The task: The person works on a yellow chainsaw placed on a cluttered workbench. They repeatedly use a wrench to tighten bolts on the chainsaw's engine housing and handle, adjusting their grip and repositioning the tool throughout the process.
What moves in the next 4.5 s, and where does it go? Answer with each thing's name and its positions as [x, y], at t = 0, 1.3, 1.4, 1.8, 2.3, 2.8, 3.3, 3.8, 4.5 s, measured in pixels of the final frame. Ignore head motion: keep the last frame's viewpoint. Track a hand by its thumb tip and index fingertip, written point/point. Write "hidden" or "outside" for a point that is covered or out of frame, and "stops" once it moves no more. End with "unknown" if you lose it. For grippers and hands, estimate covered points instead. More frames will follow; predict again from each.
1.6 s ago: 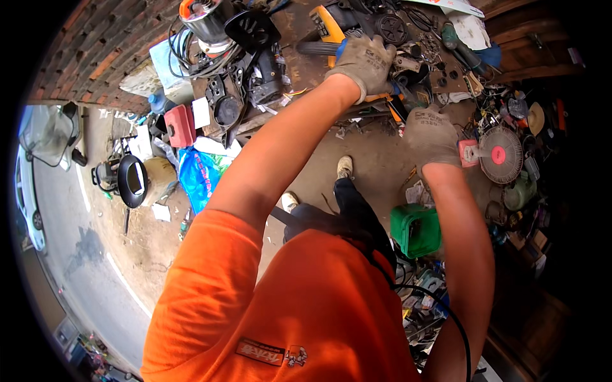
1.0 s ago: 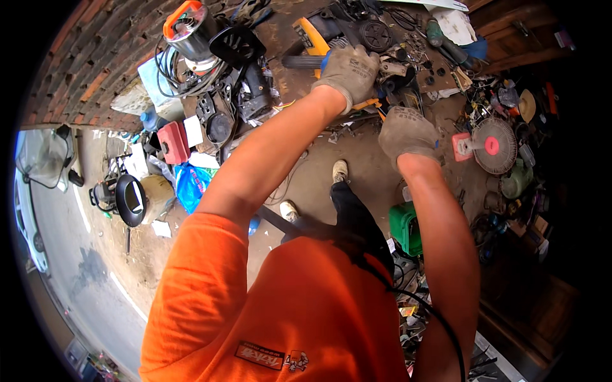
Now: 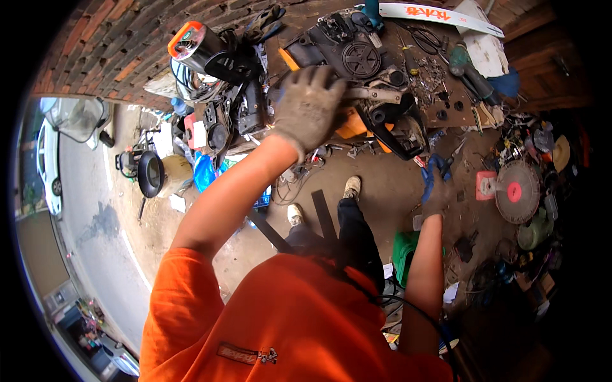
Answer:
yellow and black chainsaw: [352, 81] [328, 67] [340, 71] [331, 95] [341, 103] [344, 100] [329, 96] [341, 102] [346, 99]
long-nose pliers with dark green handles: [451, 159] [410, 170] [414, 175] [427, 161] [445, 139] [411, 153] [403, 154] [390, 150] [370, 161]
left hand: [337, 111]/[340, 78] [283, 92]/[314, 83] [310, 106]/[338, 101] [311, 141]/[340, 140] [335, 151]/[347, 150] [341, 146]/[349, 142] [312, 131]/[337, 146] [329, 142]/[350, 143] [339, 146]/[353, 147]
right hand: [432, 161]/[434, 155] [417, 175]/[410, 155] [419, 181]/[412, 167] [388, 203]/[389, 187] [443, 171]/[436, 158] [430, 182]/[423, 159] [424, 184]/[417, 161] [412, 176]/[408, 156] [387, 203]/[394, 190]

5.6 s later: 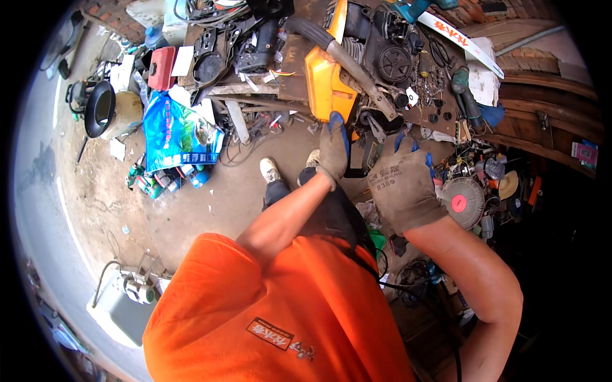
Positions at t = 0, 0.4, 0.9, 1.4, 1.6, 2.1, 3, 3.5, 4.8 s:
yellow and black chainsaw: [359, 74] [357, 74] [354, 71] [350, 71] [355, 73] [365, 78] [349, 70] [353, 68] [338, 70]
long-nose pliers with dark green handles: [381, 137] [383, 133] [415, 143] [393, 151] [392, 149] [392, 143] [383, 151] [381, 147] [418, 170]
left hand: [339, 118]/[341, 116] [341, 122]/[336, 116] [360, 126]/[346, 114] [354, 131]/[342, 117] [360, 133]/[350, 119] [374, 137]/[351, 121] [351, 131]/[349, 123] [338, 128]/[330, 116] [333, 123]/[329, 116]
right hand: [388, 174]/[393, 161] [395, 176]/[400, 159] [426, 172]/[430, 159] [403, 180]/[402, 166] [404, 177]/[402, 168] [396, 170]/[394, 176] [386, 180]/[376, 175] [390, 174]/[381, 166] [414, 192]/[408, 176]

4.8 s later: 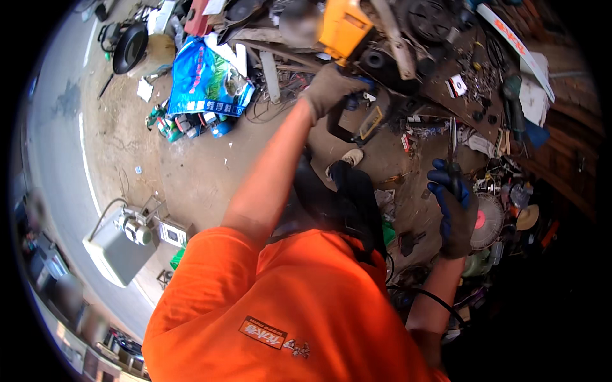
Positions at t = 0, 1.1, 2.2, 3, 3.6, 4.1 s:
yellow and black chainsaw: [382, 33] [336, 29] [372, 25] [425, 43] [425, 43] [409, 39]
long-nose pliers with dark green handles: [452, 162] [448, 234] [447, 216] [459, 140] [448, 136] [455, 132]
left hand: [367, 88]/[365, 81] [323, 67]/[325, 70] [356, 79]/[353, 74] [384, 103]/[368, 84] [387, 104]/[369, 83] [373, 95]/[363, 78]
right hand: [442, 186]/[439, 167] [438, 242]/[437, 235] [437, 227]/[438, 217] [464, 173]/[464, 153] [453, 169]/[451, 147] [466, 166]/[463, 143]

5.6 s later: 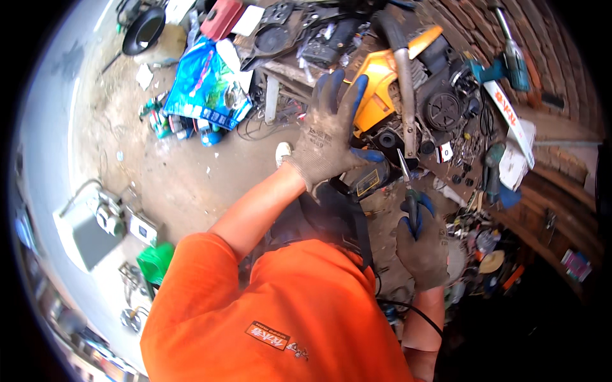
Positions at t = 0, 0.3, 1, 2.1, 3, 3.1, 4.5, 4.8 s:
long-nose pliers with dark green handles: [409, 186] [393, 190] [387, 185] [393, 152] [373, 183] [374, 183] [375, 174] [377, 161]
left hand: [373, 155]/[355, 77] [375, 157]/[383, 74] [372, 156]/[367, 60] [374, 150]/[375, 65] [366, 141]/[368, 62] [366, 142]/[368, 63] [363, 140]/[367, 62] [367, 142]/[367, 66]
right hand: [407, 221]/[412, 202] [384, 220]/[379, 214] [379, 218]/[381, 211] [376, 184]/[393, 188] [357, 203]/[354, 211] [356, 202]/[354, 209] [356, 186]/[346, 200] [358, 172]/[349, 188]

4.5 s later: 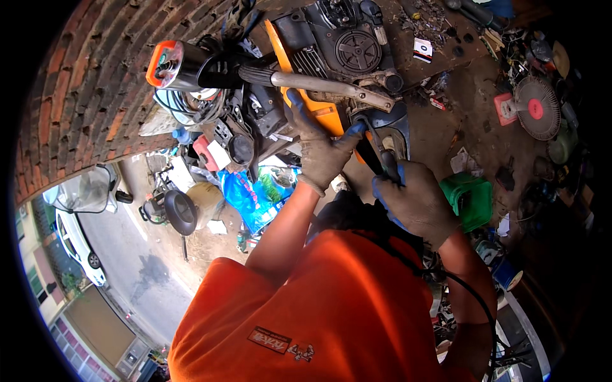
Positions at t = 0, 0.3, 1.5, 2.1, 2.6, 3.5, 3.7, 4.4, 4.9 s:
yellow and black chainsaw: [333, 76] [334, 74] [334, 75] [340, 73] [354, 69] [351, 65] [351, 64] [348, 67] [347, 72]
long-nose pliers with dark green handles: [383, 153] [373, 145] [407, 155] [404, 130] [395, 125] [410, 118] [408, 124] [404, 114] [406, 118]
left hand: [360, 132]/[288, 96] [362, 130]/[292, 96] [357, 128]/[290, 94] [368, 129]/[344, 118] [379, 121]/[350, 117] [383, 118]/[359, 113] [383, 118]/[358, 113] [379, 118]/[353, 108] [369, 116]/[353, 106]
right hand: [379, 179]/[387, 191] [366, 173]/[380, 182] [421, 182]/[424, 166] [428, 154]/[421, 124] [426, 156]/[424, 137] [445, 148]/[442, 128] [428, 157]/[427, 150] [426, 143]/[431, 136] [440, 140]/[434, 132]

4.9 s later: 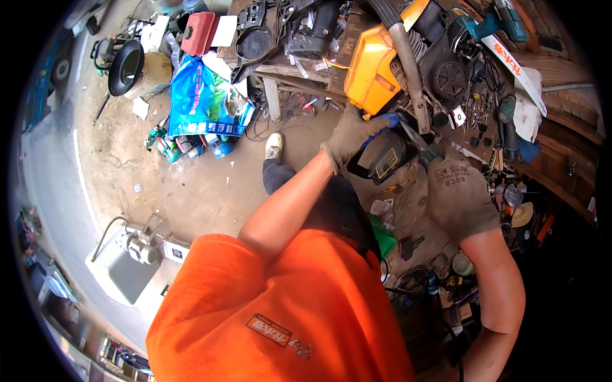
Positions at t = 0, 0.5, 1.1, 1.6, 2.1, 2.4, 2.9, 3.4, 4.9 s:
yellow and black chainsaw: [406, 76] [405, 77] [395, 70] [404, 71] [402, 72] [402, 70] [402, 67] [404, 65] [418, 53]
long-nose pliers with dark green handles: [425, 149] [421, 143] [417, 150] [421, 165] [410, 156] [419, 171] [417, 165] [481, 85] outside
left hand: [388, 119]/[381, 101] [384, 115]/[382, 104] [372, 105]/[373, 99] [384, 123]/[369, 94] [385, 123]/[366, 100] [377, 119]/[338, 80] [385, 99]/[344, 37] [390, 127]/[337, 79] [425, 113]/[338, 67]
right hand: [436, 187]/[436, 177] [427, 177]/[428, 172] [414, 170]/[405, 173] [419, 199]/[417, 190] [407, 184]/[416, 171] [404, 196]/[405, 187] [397, 183]/[398, 169] [448, 108]/[461, 92] outside

